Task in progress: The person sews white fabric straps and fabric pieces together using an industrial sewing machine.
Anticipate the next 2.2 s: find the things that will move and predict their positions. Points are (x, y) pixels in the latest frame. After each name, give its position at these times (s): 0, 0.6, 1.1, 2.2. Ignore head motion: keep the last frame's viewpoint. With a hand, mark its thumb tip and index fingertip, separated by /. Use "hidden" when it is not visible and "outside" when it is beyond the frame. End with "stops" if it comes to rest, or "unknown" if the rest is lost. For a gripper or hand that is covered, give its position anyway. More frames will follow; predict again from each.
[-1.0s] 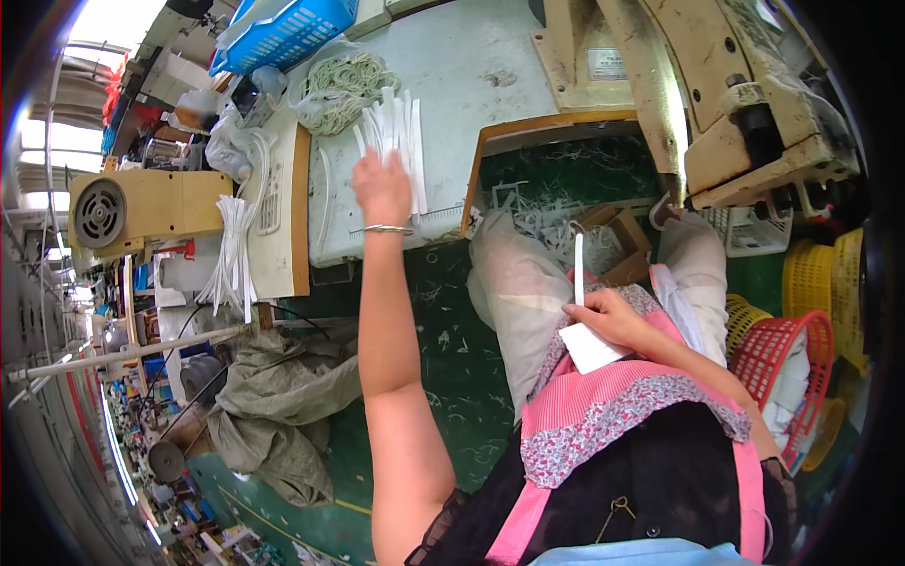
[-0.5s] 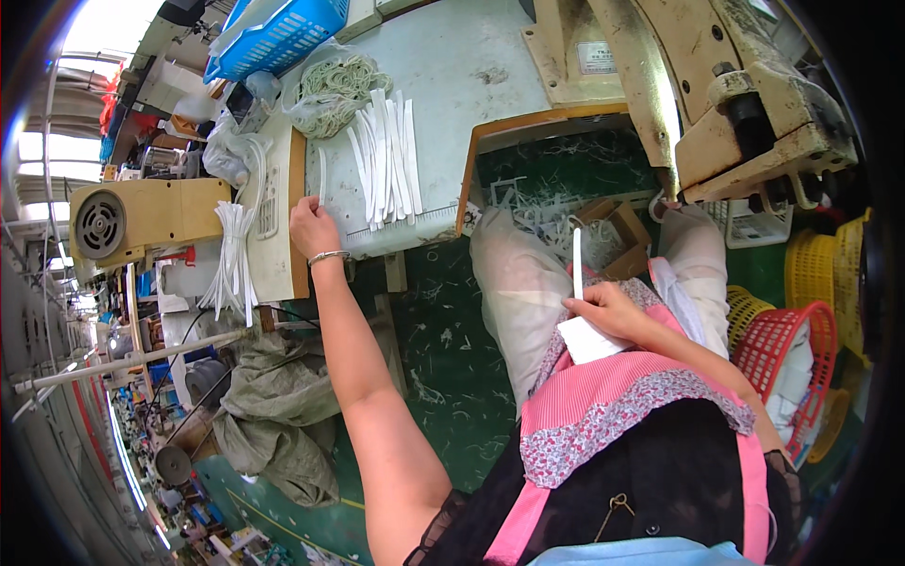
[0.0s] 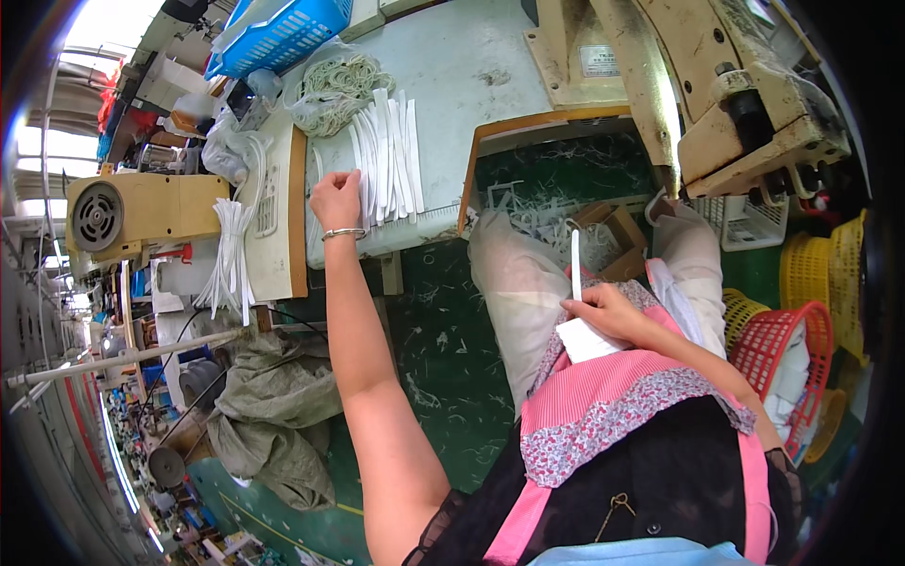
white fabric strap: (358, 164) (361, 165) (347, 163) (340, 157)
white fabric strap: hidden hidden (370, 157) (350, 157)
left hand: (358, 174)/(351, 178) (317, 198)/(315, 192) (347, 185)/(340, 185) (350, 179)/(346, 178)

